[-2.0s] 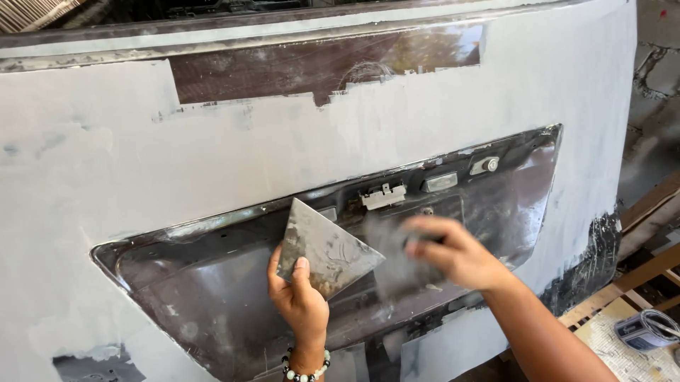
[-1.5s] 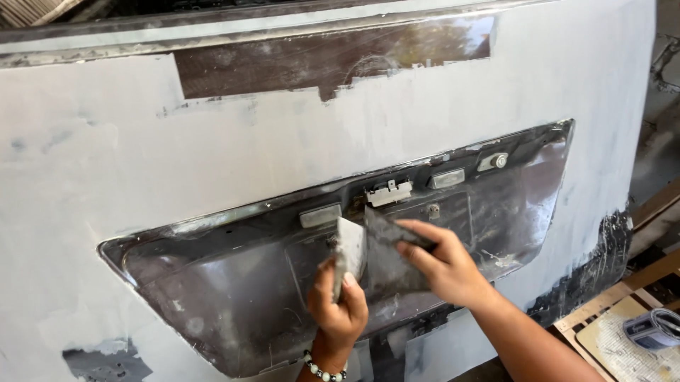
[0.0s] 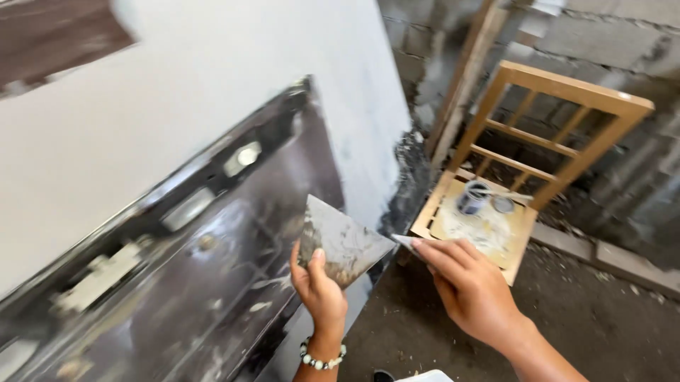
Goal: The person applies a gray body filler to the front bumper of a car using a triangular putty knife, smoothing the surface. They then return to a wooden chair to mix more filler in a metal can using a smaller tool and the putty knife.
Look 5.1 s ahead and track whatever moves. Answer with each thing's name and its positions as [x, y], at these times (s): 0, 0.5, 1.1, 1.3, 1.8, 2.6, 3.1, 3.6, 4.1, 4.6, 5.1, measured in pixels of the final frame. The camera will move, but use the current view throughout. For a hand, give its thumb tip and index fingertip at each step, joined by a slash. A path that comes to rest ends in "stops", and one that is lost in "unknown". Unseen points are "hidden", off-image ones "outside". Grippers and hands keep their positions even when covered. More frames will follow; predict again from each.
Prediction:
triangular metal putty knife: [340, 242] [454, 213] [461, 175] [458, 172] [473, 165] [472, 175] [443, 197] [449, 200] [447, 196] [454, 190] [486, 155]
dark rectangular metal spreader: [409, 245] [493, 235] [483, 183] [479, 177] [487, 177] [483, 182] [473, 210] [472, 221] [475, 223] [496, 174] [497, 156]
left hand: [317, 254]/[308, 237] [435, 205]/[463, 195] [453, 173]/[470, 170] [450, 169]/[464, 168] [464, 159]/[480, 162] [468, 169]/[477, 174] [436, 190]/[439, 194] [440, 191]/[443, 196] [440, 189]/[442, 193] [449, 188]/[450, 190] [480, 147]/[493, 155]
right hand: [434, 278]/[415, 245] [487, 260]/[481, 231] [478, 196]/[474, 177] [475, 189]/[471, 171] [488, 190]/[485, 174] [484, 191]/[484, 180] [480, 207]/[487, 215] [478, 213]/[480, 224] [481, 216]/[484, 227] [497, 179]/[493, 171] [494, 167]/[496, 154]

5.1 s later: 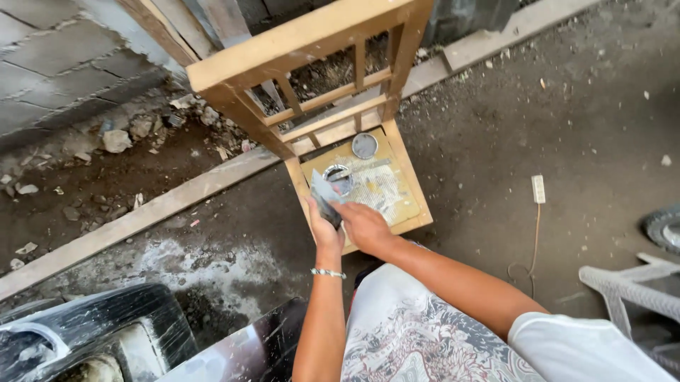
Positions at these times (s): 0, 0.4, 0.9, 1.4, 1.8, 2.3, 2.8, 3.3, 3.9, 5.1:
triangular metal putty knife: [323, 197] [320, 200] [337, 200] [348, 212] [343, 212] [341, 206] stops
dark rectangular metal spreader: [337, 202] [330, 198] [354, 200] [354, 205] [347, 203] [352, 201] [348, 200] [352, 199] [355, 203] [349, 199]
left hand: [306, 197]/[328, 185] [300, 199]/[322, 187] [312, 206]/[328, 188] [329, 215]/[340, 199] [329, 212]/[340, 199] [317, 213]/[333, 194] [320, 208]/[336, 192] [317, 208]/[336, 191] [329, 211]/[330, 193] [328, 208]/[329, 195]
right hand: [347, 219]/[334, 201] [341, 217]/[328, 201] [376, 215]/[355, 212] [374, 213]/[355, 208] [364, 212]/[346, 203] [379, 210]/[356, 202] [363, 203]/[345, 195] [375, 199]/[353, 196] [377, 205]/[356, 200] [364, 202]/[344, 195]

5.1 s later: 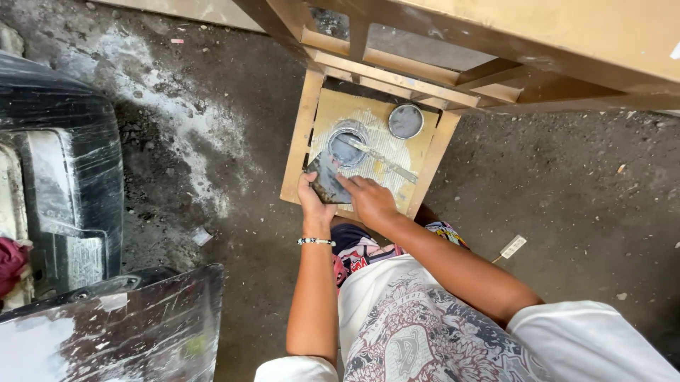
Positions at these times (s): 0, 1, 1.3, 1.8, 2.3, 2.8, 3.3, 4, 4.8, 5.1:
triangular metal putty knife: [326, 178] [333, 186] [332, 194] [342, 198] [339, 196] [364, 213] [354, 215] [335, 203] [365, 210] [336, 214]
dark rectangular metal spreader: [341, 183] [341, 195] [342, 203] [352, 196] [346, 193] [363, 196] [342, 196] [330, 183] [360, 189] [330, 196]
left hand: [313, 173]/[325, 155] [322, 185]/[332, 176] [302, 186]/[333, 174] [308, 189]/[346, 174] [327, 184]/[340, 164] [347, 196]/[351, 198] [327, 206]/[329, 204] [311, 189]/[313, 186] [342, 196]/[344, 192] [312, 199]/[314, 194]
right hand: [354, 197]/[339, 175] [350, 206]/[343, 188] [347, 230]/[339, 210] [359, 222]/[342, 198] [355, 220]/[342, 194] [371, 190]/[361, 199] [390, 199]/[391, 191] [341, 225]/[347, 201] [360, 228]/[367, 204] [367, 196]/[365, 168]

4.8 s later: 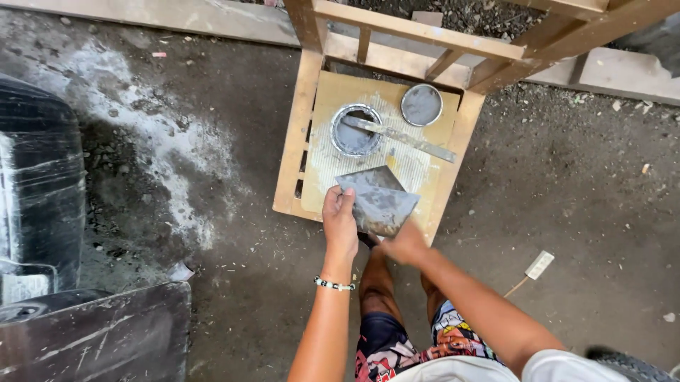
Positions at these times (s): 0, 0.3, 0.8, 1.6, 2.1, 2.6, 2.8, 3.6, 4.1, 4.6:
triangular metal putty knife: [379, 207] [342, 216] [326, 243] [341, 239] [343, 242] [327, 236] [325, 234] [342, 233] [338, 228] [360, 193]
dark rectangular metal spreader: [372, 180] [333, 194] [322, 230] [332, 226] [334, 226] [334, 222] [334, 221] [333, 214] [331, 205] [351, 172]
left hand: [349, 191]/[351, 186] [311, 197]/[312, 192] [305, 232]/[306, 226] [316, 228]/[319, 223] [319, 229]/[323, 222] [305, 226]/[310, 216] [303, 225]/[307, 214] [320, 217]/[325, 209] [315, 206]/[321, 201] [328, 180]/[326, 172]
right hand: [372, 235]/[378, 205] [376, 200]/[372, 166] [343, 209]/[346, 176] [314, 204]/[294, 183] [380, 163]/[392, 138] [350, 207]/[373, 166] [337, 235]/[345, 195] [347, 305]/[334, 286] [430, 173]/[464, 155] [372, 196]/[367, 196]

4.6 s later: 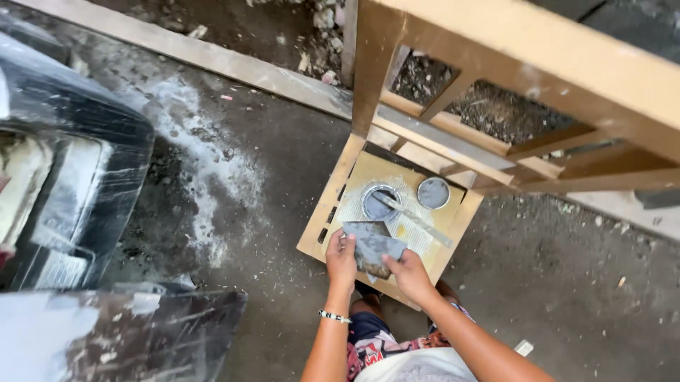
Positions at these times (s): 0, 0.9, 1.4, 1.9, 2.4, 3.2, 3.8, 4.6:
triangular metal putty knife: [374, 251] [374, 265] [396, 264] [397, 264] [392, 265] [385, 260] [378, 266] [396, 271]
dark rectangular metal spreader: [371, 233] [426, 230] [412, 233] [411, 234] [409, 231] [405, 230] [389, 209] [379, 207]
left hand: [352, 236]/[351, 229] [347, 258]/[351, 253] [377, 236]/[379, 224] [375, 234]/[376, 220] [374, 235]/[377, 222] [375, 225]/[377, 209] [366, 234]/[363, 213] [381, 237]/[380, 226]
right hand: [384, 256]/[379, 255] [432, 236]/[436, 225] [418, 236]/[423, 222] [418, 233]/[416, 229] [417, 227]/[410, 226] [412, 227]/[408, 225] [394, 207]/[394, 201] [383, 202]/[383, 198]

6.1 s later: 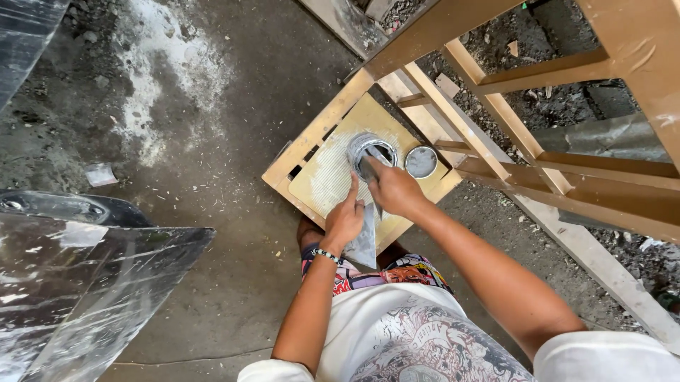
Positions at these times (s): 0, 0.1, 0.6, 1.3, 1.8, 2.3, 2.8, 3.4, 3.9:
triangular metal putty knife: [363, 240] [364, 241] [372, 241] [375, 241] [376, 240] [372, 240] [374, 229] [368, 228] [368, 227]
dark rectangular metal spreader: [369, 170] [369, 166] [367, 169] [373, 167] [367, 164] [379, 172] [387, 158] [381, 169] [388, 165]
left hand: [361, 204]/[352, 171] [361, 203]/[352, 172] [365, 203]/[352, 173] [367, 203]/[350, 172] [366, 204]/[349, 172] [366, 203]/[351, 172] [367, 192]/[343, 165] [366, 190]/[347, 155] [366, 191]/[347, 154]
right hand: [371, 183]/[368, 156] [372, 188]/[365, 161] [384, 191]/[373, 169] [387, 181]/[380, 171] [389, 185]/[375, 176] [381, 170]/[378, 176] [390, 158]/[382, 167] [385, 173]/[395, 181] [395, 165]/[384, 163]

